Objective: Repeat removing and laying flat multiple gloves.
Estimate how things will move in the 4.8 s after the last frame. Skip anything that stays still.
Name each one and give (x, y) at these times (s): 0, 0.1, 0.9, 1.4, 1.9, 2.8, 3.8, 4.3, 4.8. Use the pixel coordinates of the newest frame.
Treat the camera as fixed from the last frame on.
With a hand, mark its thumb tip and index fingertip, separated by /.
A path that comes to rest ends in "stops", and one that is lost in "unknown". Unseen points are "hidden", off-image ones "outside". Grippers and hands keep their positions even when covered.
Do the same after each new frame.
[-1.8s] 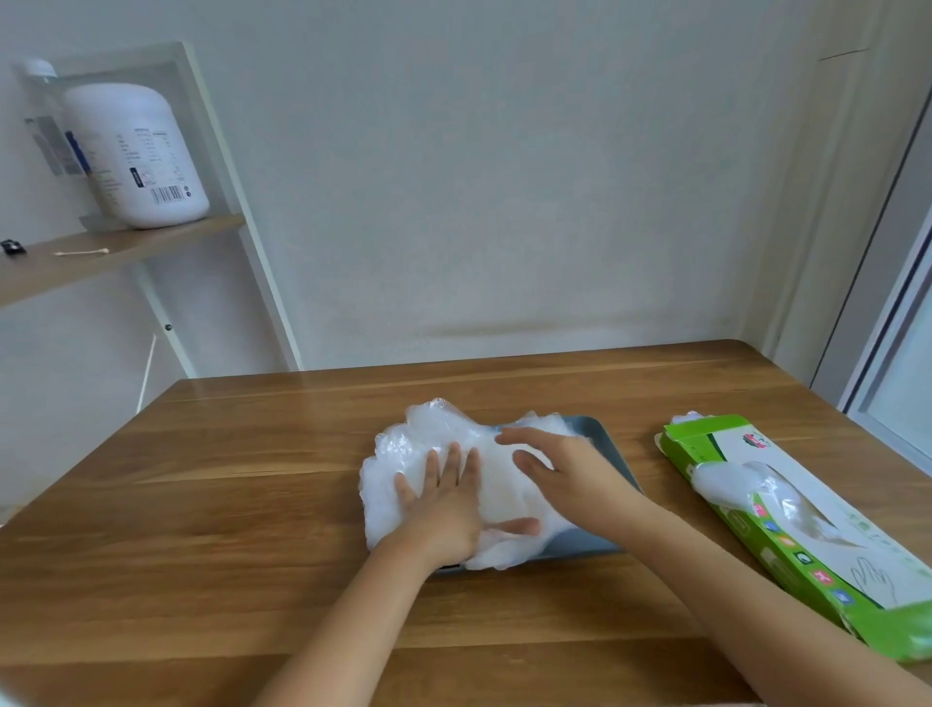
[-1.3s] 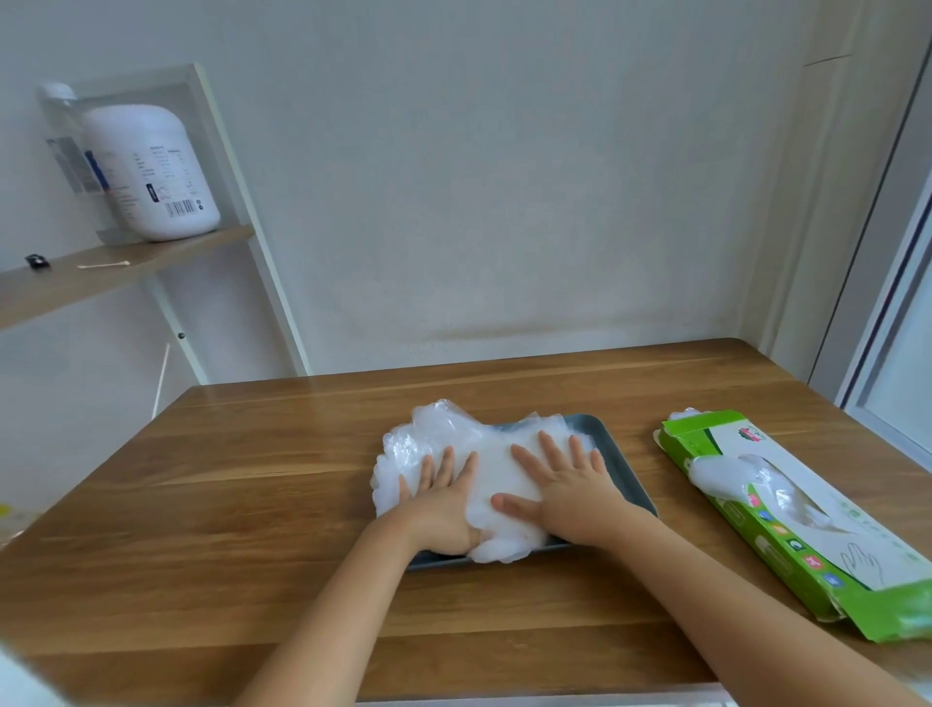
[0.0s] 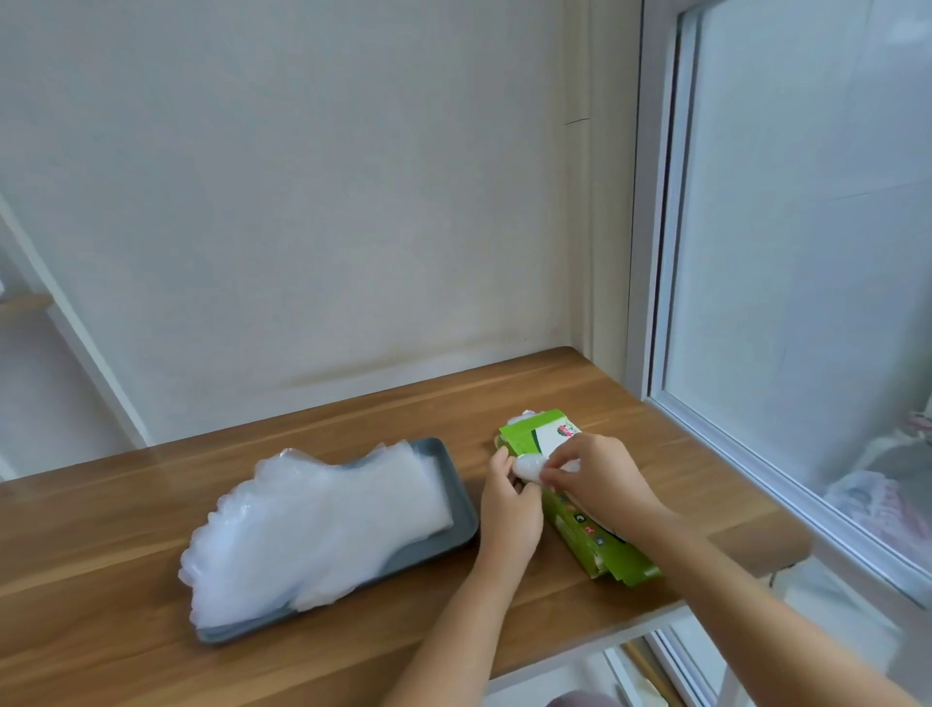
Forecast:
green and white glove box: (574, 507) (574, 507) (582, 493) (585, 472) stops
clear plastic glove: (533, 468) (534, 467) (562, 442) (584, 395) (637, 437) (308, 416) (300, 526) (314, 527) (314, 527)
left hand: (532, 479)/(511, 442) (540, 476)/(522, 443) (595, 501)/(574, 458) (600, 490)/(573, 462) (495, 410)/(509, 392) (228, 378)/(232, 385) (172, 494)/(209, 448) (340, 501)/(344, 481) (365, 540)/(337, 482)
right hand: (541, 472)/(541, 478) (549, 466)/(548, 481) (568, 460)/(587, 467) (598, 355)/(593, 376) (536, 351)/(540, 389) (358, 345)/(339, 352) (362, 523)/(352, 523) (296, 553)/(344, 535) (338, 502)/(330, 488)

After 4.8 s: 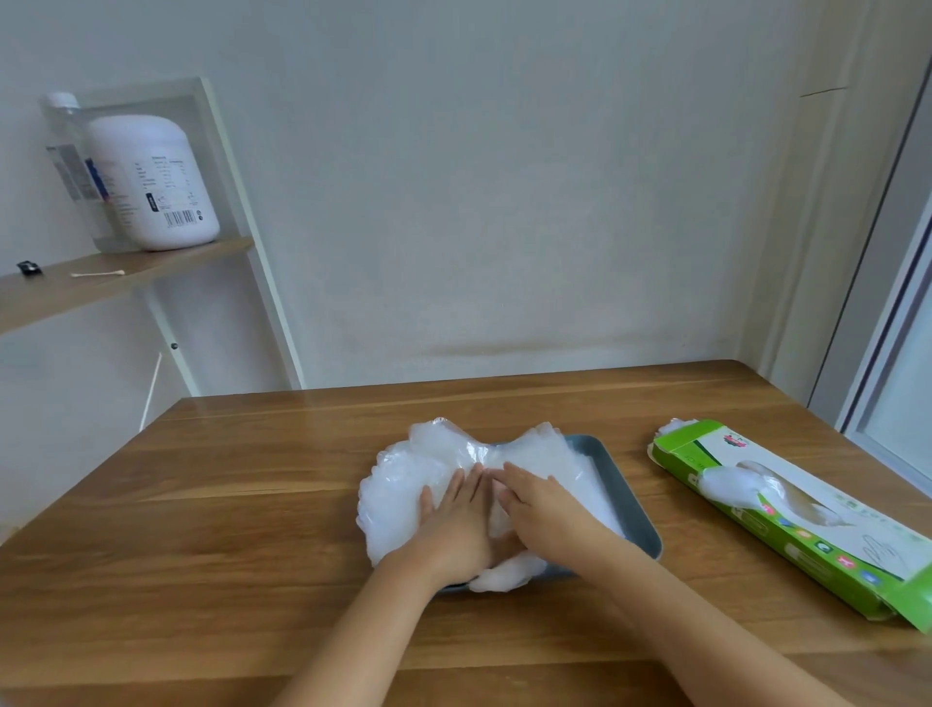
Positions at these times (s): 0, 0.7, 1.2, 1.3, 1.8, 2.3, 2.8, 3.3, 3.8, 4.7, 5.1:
green and white glove box: (789, 513) (789, 513) (789, 513) (789, 513) (789, 513) (789, 513) (789, 513) (800, 536) (798, 534) (810, 539) (808, 536)
clear plastic glove: (737, 487) (746, 491) (753, 493) (755, 487) (742, 478) (755, 491) (787, 485) (770, 484) (797, 479) (827, 465) (913, 433)
left hand: (519, 530)/(488, 462) (538, 450)/(513, 407) (727, 485)/(710, 430) (726, 471)/(709, 422) (745, 466)/(749, 472) (733, 460)/(744, 451) (736, 481)/(745, 496) (789, 506)/(775, 484) (815, 524)/(774, 497) (888, 561)/(793, 514) (758, 481)/(772, 442)
right hand: (500, 485)/(485, 467) (661, 440)/(656, 429) (729, 498)/(726, 476) (744, 485)/(732, 479) (760, 466)/(752, 474) (742, 474)/(755, 478) (809, 445)/(810, 466) (770, 492)/(798, 492) (818, 447)/(805, 457) (853, 386)/(847, 405) (890, 293)/(890, 311)

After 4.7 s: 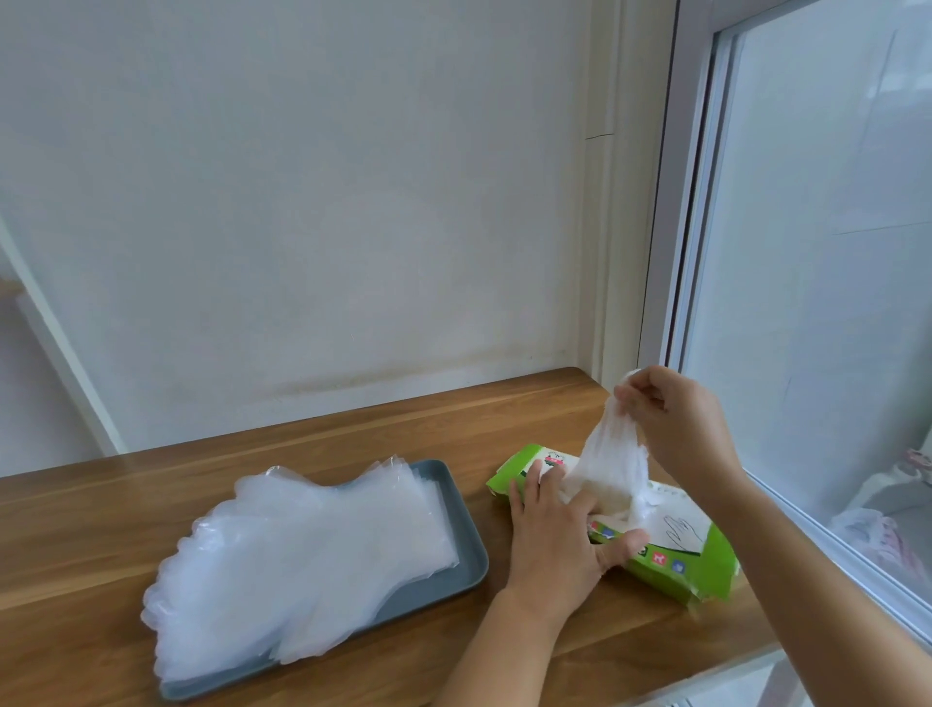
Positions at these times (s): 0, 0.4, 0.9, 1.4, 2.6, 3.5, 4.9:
clear plastic glove: (612, 459) (646, 426) (649, 501) (432, 533) (292, 556) (300, 562) (300, 562)
left hand: (653, 538)/(603, 506) (559, 484)/(569, 445) (578, 471)/(575, 498) (349, 516)/(352, 504) (137, 527)/(183, 491) (319, 573)/(323, 529) (309, 526)/(329, 490)
right hand: (624, 386)/(619, 404) (621, 308)/(618, 324) (509, 393)/(507, 413) (372, 426)/(379, 435) (347, 558)/(313, 552) (330, 555)/(326, 519) (319, 578)/(333, 514)

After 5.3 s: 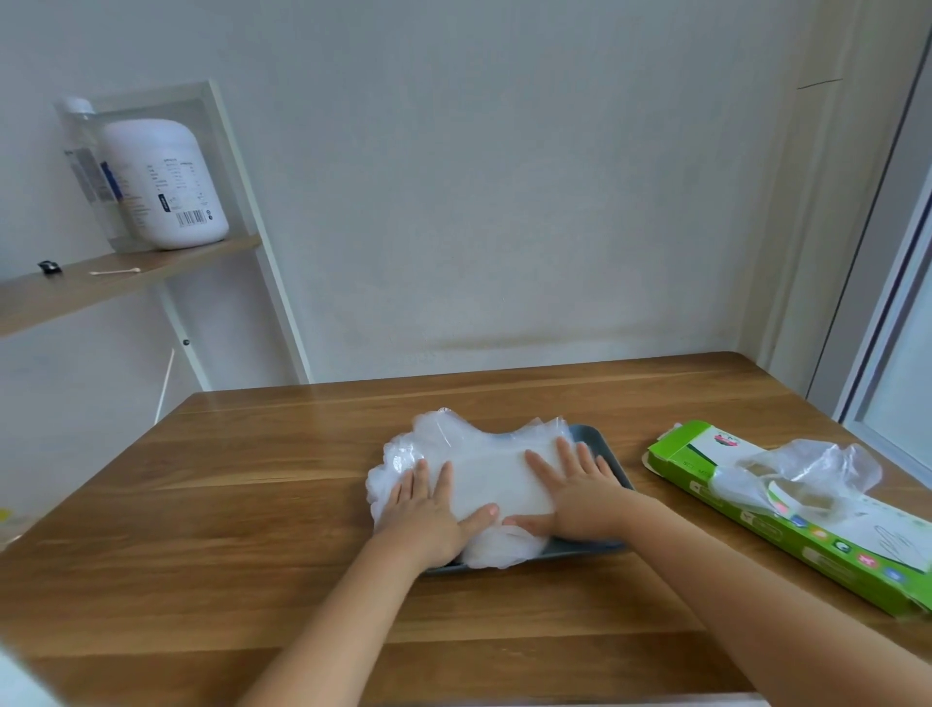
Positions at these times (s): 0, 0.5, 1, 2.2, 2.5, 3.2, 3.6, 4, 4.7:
green and white glove box: (794, 516) (794, 516) (825, 518) (857, 534) stops
clear plastic glove: (801, 475) (801, 475) (794, 472) (863, 468) (784, 463) (617, 463) (490, 393) (509, 402) (465, 412)
left hand: (491, 504)/(445, 458) (566, 436)/(550, 401) (887, 499)/(765, 433) (887, 410)/(857, 365) (751, 402)/(751, 380) (522, 417)/(541, 431) (428, 325)/(435, 328) (482, 381)/(478, 350) (424, 463)/(454, 420)
right hand: (509, 518)/(526, 445) (676, 438)/(673, 401) (828, 458)/(835, 469) (823, 354)/(808, 379) (708, 355)/(734, 385) (561, 335)/(571, 351) (533, 321)/(531, 324) (491, 354)/(487, 359) (529, 427)/(525, 426)

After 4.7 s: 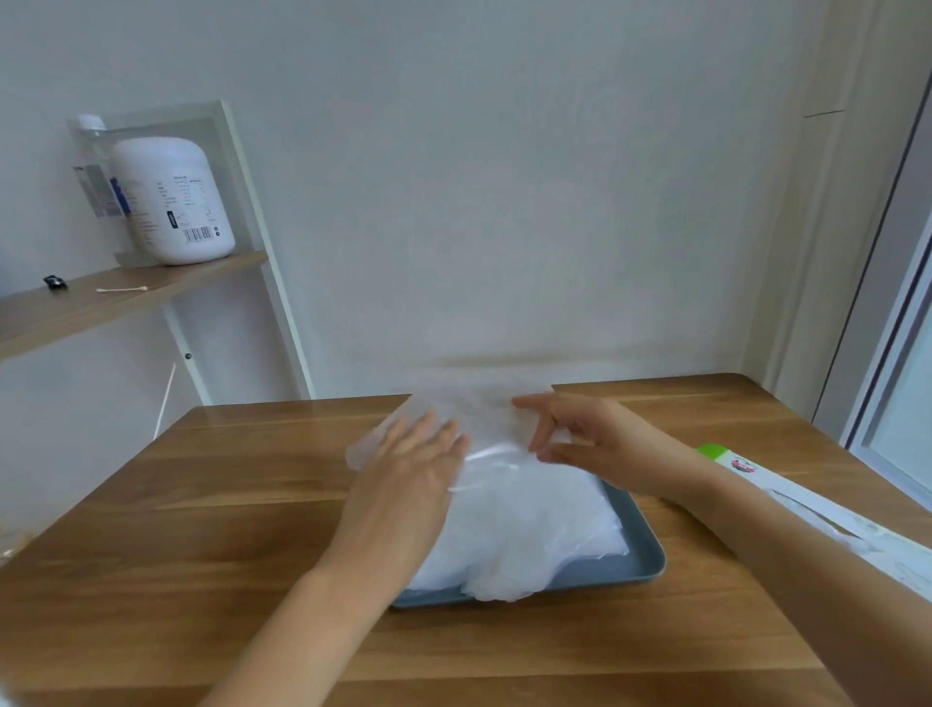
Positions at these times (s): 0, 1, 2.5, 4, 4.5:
clear plastic glove: (473, 437) (500, 518) stops
clear plastic glove: (764, 522) (764, 522) (765, 516) outside (888, 581)
left hand: (431, 489)/(462, 446) (537, 533)/(509, 470) (712, 492)/(718, 450) (742, 517)/(749, 466) (833, 478)/(840, 455)
right hand: (538, 455)/(536, 455) (616, 475)/(588, 485) (719, 513)/(742, 482) (862, 355)/(879, 383) (712, 434)/(715, 434)

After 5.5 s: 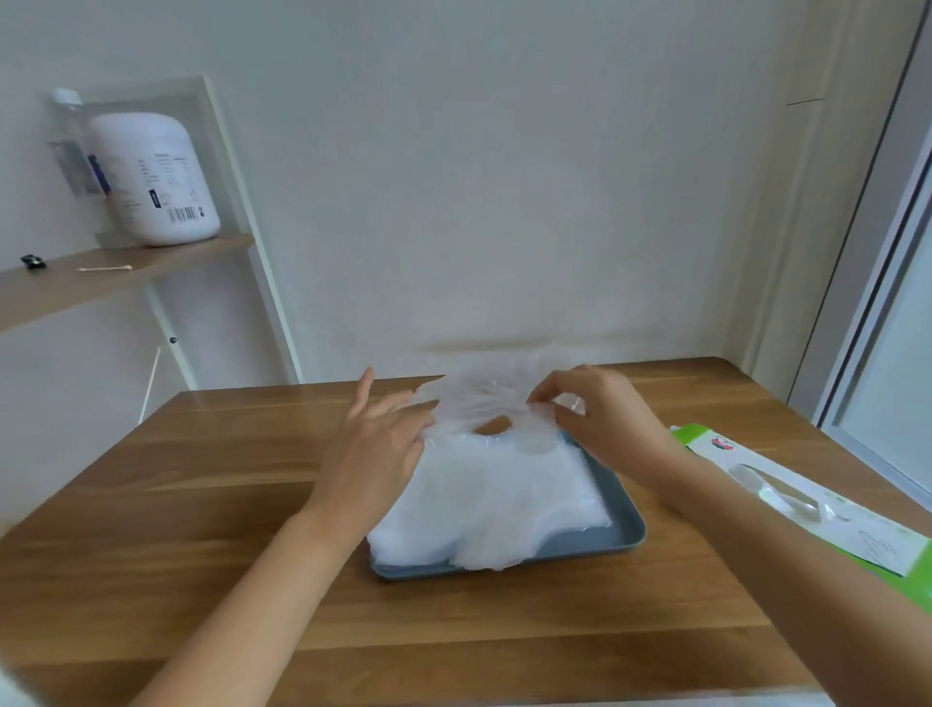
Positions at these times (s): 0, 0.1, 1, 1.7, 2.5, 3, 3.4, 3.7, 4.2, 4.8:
clear plastic glove: (488, 415) (480, 445) (471, 492) stops
clear plastic glove: (733, 495) (733, 495) (733, 495) (733, 495) (733, 495) (726, 492) (741, 474) (738, 474) (773, 481) (806, 464)
left hand: (402, 451)/(422, 429) (398, 487)/(419, 464) (477, 484)/(474, 457) (496, 542)/(451, 458) (691, 459)/(686, 430) (702, 450)/(719, 438) (739, 473)/(723, 448) (748, 467)/(734, 457) (730, 462)/(731, 478) (805, 526)/(769, 501)
right hand: (540, 404)/(528, 402) (526, 437)/(519, 438) (487, 537)/(493, 538) (492, 499)/(505, 446) (745, 466)/(746, 448) (743, 471)/(725, 469) (747, 469)/(758, 453) (732, 483)/(746, 472) (778, 435)/(769, 443) (844, 422)/(827, 442)

